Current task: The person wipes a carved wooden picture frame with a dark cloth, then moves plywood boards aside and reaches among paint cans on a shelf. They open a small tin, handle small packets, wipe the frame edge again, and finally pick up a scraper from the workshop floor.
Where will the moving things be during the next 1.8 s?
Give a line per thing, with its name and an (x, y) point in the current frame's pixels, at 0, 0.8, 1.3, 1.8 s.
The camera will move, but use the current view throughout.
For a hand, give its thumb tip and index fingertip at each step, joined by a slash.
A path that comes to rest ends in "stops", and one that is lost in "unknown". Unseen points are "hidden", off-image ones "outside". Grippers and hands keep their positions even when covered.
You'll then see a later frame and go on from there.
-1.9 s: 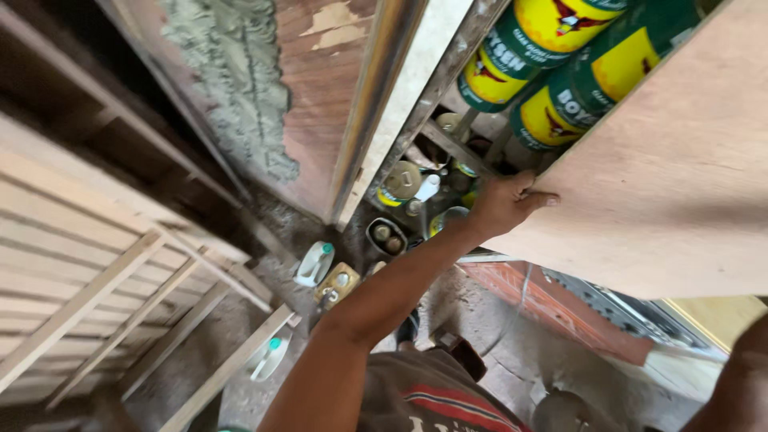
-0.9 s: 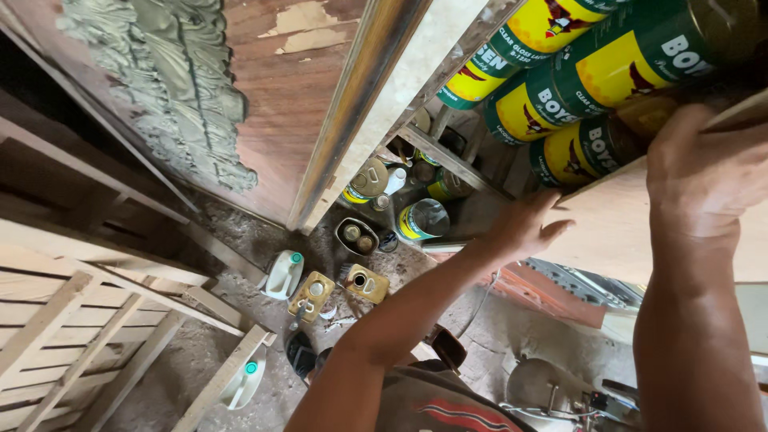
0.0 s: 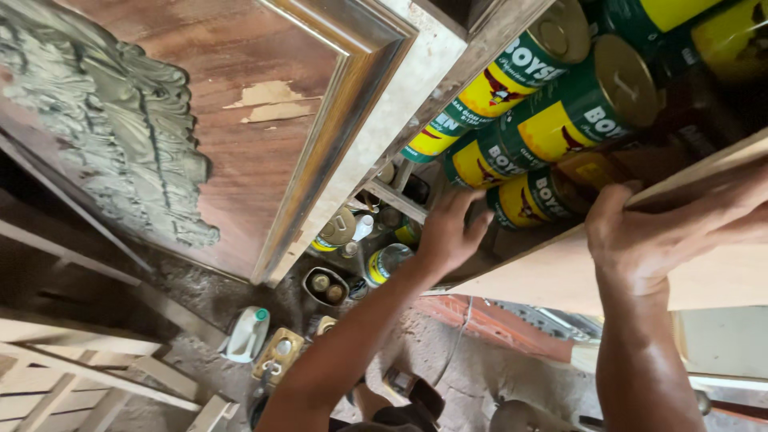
plywood board: (624, 252) (712, 220) outside outside
left hand: (490, 215)/(481, 192) (569, 65)/(574, 55) outside outside
right hand: (640, 214)/(760, 187) (608, 197)/(752, 174) (618, 186)/(742, 164) (615, 173)/(691, 144)

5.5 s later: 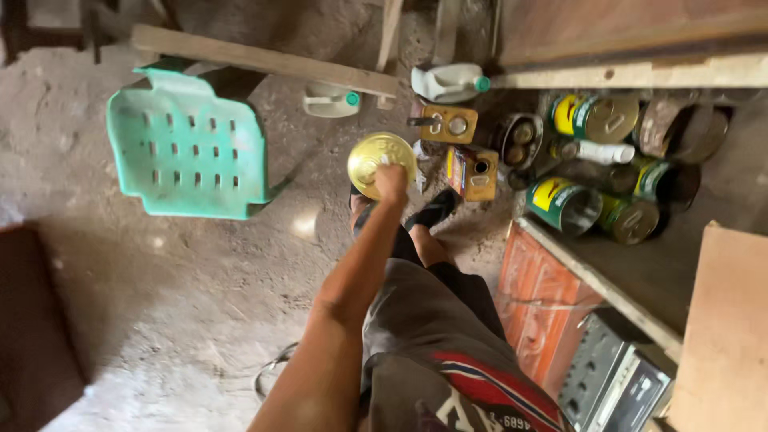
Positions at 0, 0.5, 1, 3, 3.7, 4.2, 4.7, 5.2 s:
plywood board: (726, 330) (726, 330) outside outside outside outside outside outside
round paint can with shiny gold lid: (382, 166) (373, 142) (392, 145) stops
left hand: (396, 164)/(394, 163) (386, 146)/(383, 139) outside unknown

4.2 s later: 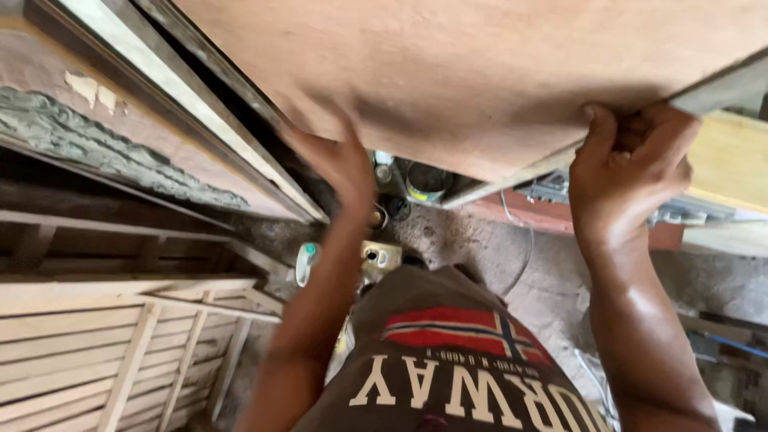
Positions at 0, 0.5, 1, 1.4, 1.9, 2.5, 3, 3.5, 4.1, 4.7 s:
plywood board: (468, 72) (449, 61) (439, 68) (442, 48) (447, 35) (465, 61) (463, 74) (465, 41) (481, 32) outside
left hand: (337, 108)/(281, 107) (391, 139)/(415, 137) (390, 134)/(419, 138) (392, 129)/(414, 136) (402, 122)/(423, 132) (352, 90)/(367, 104) (356, 93)/(361, 104) (347, 92)/(344, 102) (323, 57)/(271, 62) (420, 182)/(407, 154)
right hand: (609, 106)/(640, 113) (602, 112)/(635, 128) (613, 113)/(642, 127) (462, 169)/(459, 166) (479, 142)/(470, 142) (460, 131)/(451, 138) (464, 129)/(449, 144) (445, 135)/(436, 148) (402, 141)/(400, 142) (419, 195)/(425, 172)

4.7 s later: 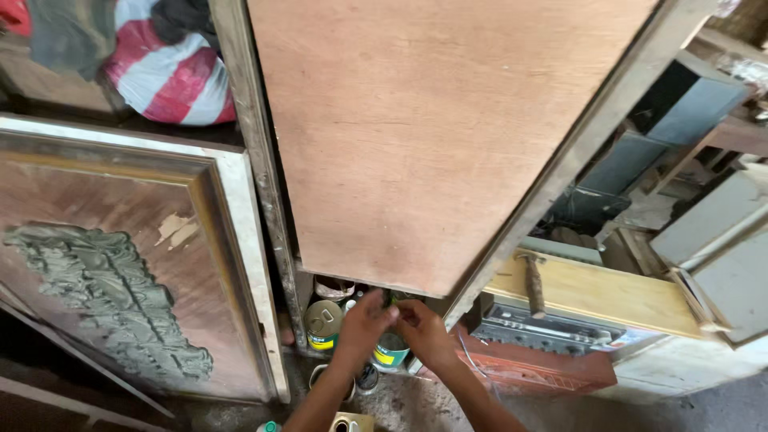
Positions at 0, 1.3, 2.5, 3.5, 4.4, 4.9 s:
left hand: (392, 310)/(380, 294) outside (386, 414)/(385, 378) outside outside (328, 327)/(333, 330)
right hand: (393, 319)/(395, 304) outside outside/(370, 422) outside outside outside/(442, 415)

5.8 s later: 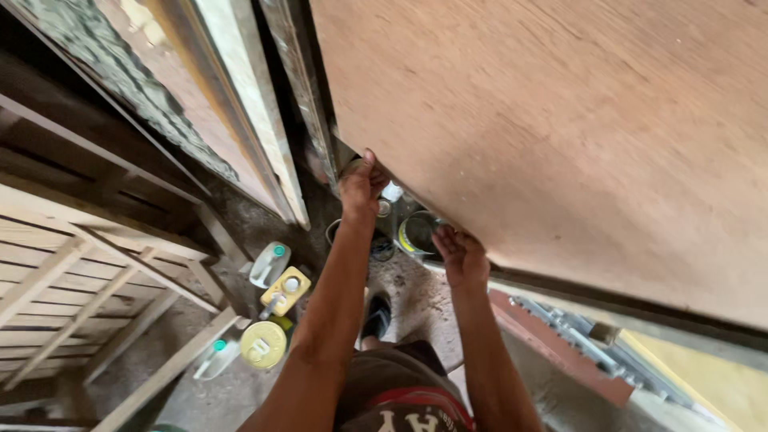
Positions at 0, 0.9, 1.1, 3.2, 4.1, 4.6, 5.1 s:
plywood board: (564, 132) (637, 42) outside (536, 174) hidden hidden hidden
left hand: (370, 147)/(377, 155) (367, 99)/(346, 86) (357, 58)/(359, 70) (385, 59)/(373, 42) (279, 367)/(286, 365) (286, 412)/(273, 427) outside
right hand: (461, 228)/(457, 215) (474, 248)/(485, 232) (636, 187)/(748, 138) (502, 172)/(580, 101) outside/(318, 431) outside outside

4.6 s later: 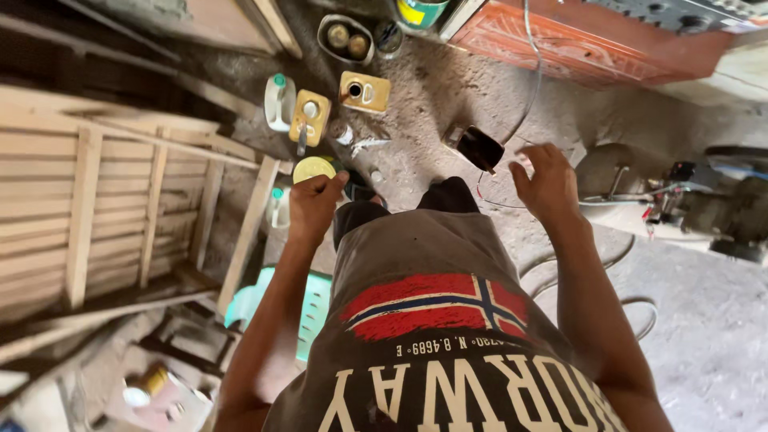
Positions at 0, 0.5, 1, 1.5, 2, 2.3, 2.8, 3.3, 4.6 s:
rectangular gold-topped tin: (364, 92) (364, 92) (364, 92) (364, 92) (364, 92) (364, 92) (364, 92) (364, 92) (398, 60)
small round whitish cap: (377, 176) (377, 176) (377, 176) (377, 176) (377, 176) (369, 171) (364, 88) (368, 90) (424, 43)
left hand: (344, 178)/(339, 197) (412, 246)/(397, 232) (375, 283)/(364, 277) (393, 228)/(385, 225) (398, 210)/(384, 206) (403, 209)/(388, 204) (421, 207)/(407, 201) (426, 205)/(412, 200) (416, 188)/(404, 183)
right hand: (515, 166)/(520, 155) (491, 203)/(493, 192) (457, 199)/(456, 187) (443, 218)/(442, 210) (368, 192)/(360, 174) (367, 173)/(358, 160) (368, 95)/(351, 81) (377, 118)/(362, 75) (394, 84)/(382, 45)

